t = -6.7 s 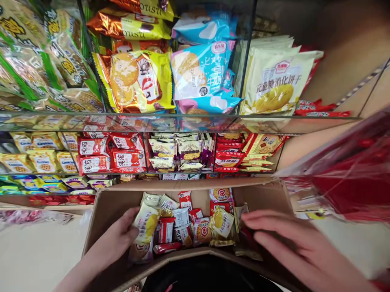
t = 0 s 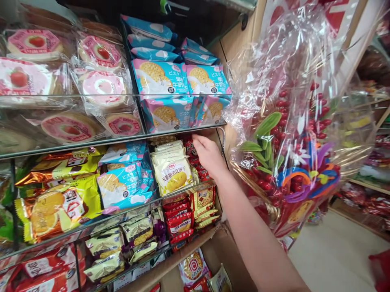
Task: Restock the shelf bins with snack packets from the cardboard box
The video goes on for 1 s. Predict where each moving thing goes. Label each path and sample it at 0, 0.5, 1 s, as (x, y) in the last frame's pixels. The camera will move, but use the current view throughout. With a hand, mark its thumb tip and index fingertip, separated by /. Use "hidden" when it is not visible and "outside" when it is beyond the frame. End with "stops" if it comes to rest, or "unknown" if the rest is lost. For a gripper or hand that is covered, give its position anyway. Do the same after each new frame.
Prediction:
bunch of red snack packets: (191, 148) (188, 145) (189, 140)
right hand: (193, 138)/(189, 133) (182, 140)/(183, 135) (195, 141)/(195, 137)

